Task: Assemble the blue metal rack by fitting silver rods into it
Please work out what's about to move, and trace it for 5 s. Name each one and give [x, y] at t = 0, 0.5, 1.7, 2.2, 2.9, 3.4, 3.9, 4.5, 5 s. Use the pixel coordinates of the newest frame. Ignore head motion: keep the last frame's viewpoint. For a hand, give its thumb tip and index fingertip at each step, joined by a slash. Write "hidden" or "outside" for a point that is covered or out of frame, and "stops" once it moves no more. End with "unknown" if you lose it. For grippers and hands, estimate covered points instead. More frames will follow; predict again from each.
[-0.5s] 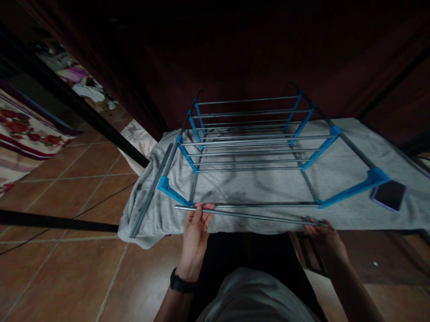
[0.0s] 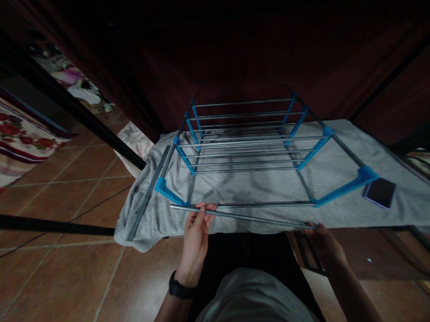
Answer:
silver metal rod: [235, 216] [232, 216] [226, 216] [221, 216] [217, 215] [217, 216] [209, 214] [200, 211] [185, 205]
left hand: [206, 208]/[203, 206] [214, 211]/[207, 207] [217, 211]/[210, 206] [223, 215]/[216, 208] [228, 216]/[221, 208] [225, 216]/[217, 210] [235, 217]/[228, 210] [233, 216]/[225, 208] [242, 218]/[235, 209]

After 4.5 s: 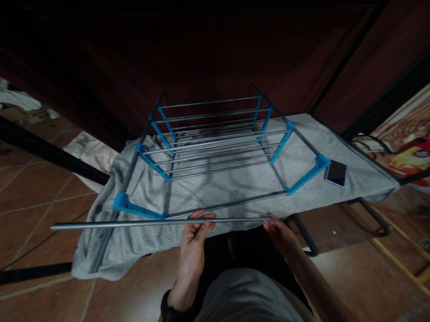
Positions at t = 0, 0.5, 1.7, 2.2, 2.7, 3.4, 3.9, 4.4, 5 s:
silver metal rod: [176, 222] [157, 219] [160, 191] [160, 178] [171, 151] [302, 170] [310, 206] [286, 211] [269, 215]
left hand: [209, 221]/[202, 214] [219, 221]/[212, 214] [228, 222]/[223, 213] [233, 224]/[227, 215] [233, 229]/[232, 219] [227, 234]/[235, 223] [216, 234]/[226, 222] [209, 228]/[206, 223] [202, 224]/[200, 217]
right hand: [270, 220]/[272, 217] [261, 227]/[261, 223] [252, 231]/[250, 229] [245, 238]/[245, 232] [242, 233]/[238, 231] [255, 218]/[252, 212] [263, 219]/[259, 215] [270, 214]/[269, 213] [266, 215]/[267, 215]

